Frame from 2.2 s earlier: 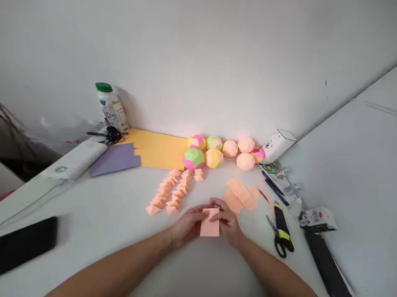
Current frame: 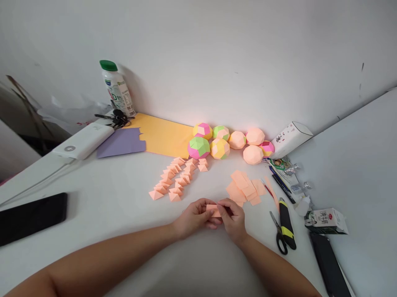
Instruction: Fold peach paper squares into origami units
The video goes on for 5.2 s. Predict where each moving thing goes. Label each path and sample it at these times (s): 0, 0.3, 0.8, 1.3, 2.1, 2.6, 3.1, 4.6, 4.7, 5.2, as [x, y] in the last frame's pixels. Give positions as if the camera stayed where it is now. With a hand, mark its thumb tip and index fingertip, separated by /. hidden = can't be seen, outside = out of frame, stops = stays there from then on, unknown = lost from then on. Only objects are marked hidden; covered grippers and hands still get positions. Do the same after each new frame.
left hand: [219, 209]/[218, 207] [216, 206]/[215, 206] [216, 205]/[212, 211] [216, 204]/[210, 212] [217, 207]/[210, 214] [217, 206]/[209, 213] [219, 209]/[210, 216] [221, 215]/[213, 220] [220, 213]/[214, 220] [219, 216]/[214, 224]
right hand: [220, 205]/[218, 207] [219, 205]/[217, 200] [219, 205]/[217, 212] [216, 207]/[215, 212] [218, 206]/[217, 213] [218, 206]/[216, 214] [218, 207]/[217, 215] [218, 208]/[217, 216] [216, 210]/[216, 215] [216, 216]/[214, 216]

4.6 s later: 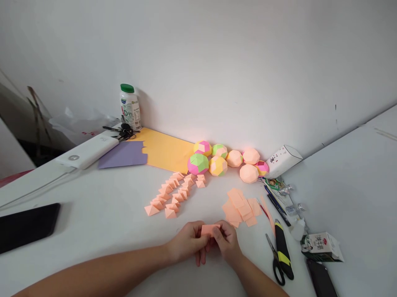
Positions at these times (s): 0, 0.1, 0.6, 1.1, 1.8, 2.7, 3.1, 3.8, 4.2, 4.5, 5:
peach paper square: [210, 230] [210, 227] [209, 228] [208, 224] [212, 221] [211, 224] [208, 225] [207, 221] stops
left hand: [216, 235]/[208, 241] [215, 233]/[209, 241] [214, 236]/[209, 245] [214, 228]/[208, 240] [206, 215]/[203, 225] [208, 214]/[206, 226] [208, 223]/[208, 226] [208, 215]/[207, 226] [208, 215]/[206, 228] stops
right hand: [214, 227]/[212, 236] [212, 229]/[211, 235] [211, 237]/[209, 237] [213, 227]/[212, 229] [214, 225]/[215, 235] [210, 225]/[208, 238] [211, 225]/[208, 237] [213, 232]/[208, 229] [212, 234]/[205, 230] [211, 230]/[205, 230] [212, 229]/[209, 235]

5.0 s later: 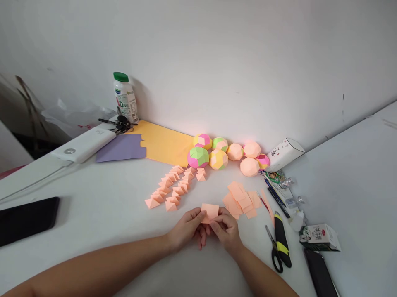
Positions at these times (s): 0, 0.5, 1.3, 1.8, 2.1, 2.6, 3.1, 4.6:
left hand: [208, 208]/[209, 222] [213, 217]/[208, 224] [212, 216]/[206, 224] [211, 215]/[209, 221] [212, 216]/[209, 224] [214, 218]/[209, 227] [216, 218]/[209, 227] [217, 219]/[212, 232]

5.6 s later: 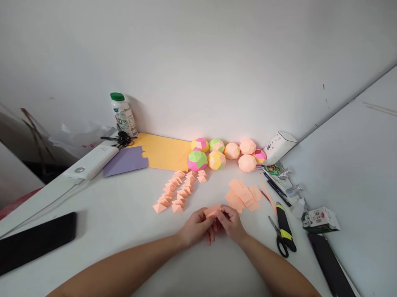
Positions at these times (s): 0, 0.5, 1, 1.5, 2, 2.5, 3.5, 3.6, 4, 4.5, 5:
left hand: [220, 213]/[216, 226] [219, 214]/[217, 226] [216, 211]/[218, 218] [220, 212]/[216, 219] [219, 212]/[217, 217] [218, 212]/[217, 218] [219, 212]/[218, 218] [219, 212]/[218, 219] [219, 212]/[218, 219] [219, 213]/[216, 222] [218, 211]/[211, 219]

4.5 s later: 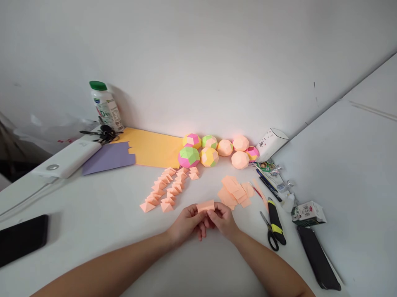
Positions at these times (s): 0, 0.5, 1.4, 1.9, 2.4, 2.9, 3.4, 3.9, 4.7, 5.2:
left hand: [211, 210]/[207, 219] [209, 208]/[203, 216] [213, 214]/[206, 221] [211, 212]/[202, 218] [210, 212]/[199, 218] [208, 210]/[199, 218] [209, 211]/[200, 216] [206, 207]/[203, 206] [205, 208]/[206, 205] [203, 203]/[202, 203]
right hand: [209, 211]/[209, 216] [210, 210]/[209, 215] [211, 219]/[208, 220] [215, 216]/[213, 216] [216, 216]/[217, 217] [215, 215]/[217, 216] [215, 208]/[214, 207] [215, 204]/[215, 212] [203, 214]/[209, 216] [210, 208]/[211, 219]

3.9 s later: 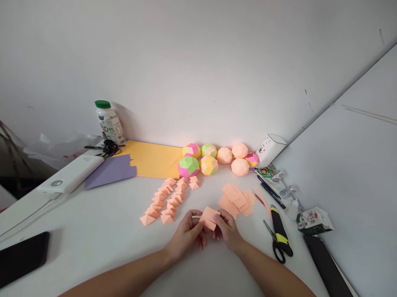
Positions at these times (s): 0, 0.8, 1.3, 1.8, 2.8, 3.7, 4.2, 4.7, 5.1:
left hand: [206, 217]/[202, 217] [204, 218]/[206, 214] [203, 213]/[202, 213] [202, 211]/[199, 220] [201, 210]/[198, 225] [206, 219]/[208, 226] [207, 220]/[205, 229] stops
right hand: [215, 213]/[216, 222] [203, 224]/[210, 226] [209, 218]/[211, 230] [206, 224]/[209, 234] [205, 229]/[204, 223] [209, 221]/[204, 222] [209, 222]/[210, 225] stops

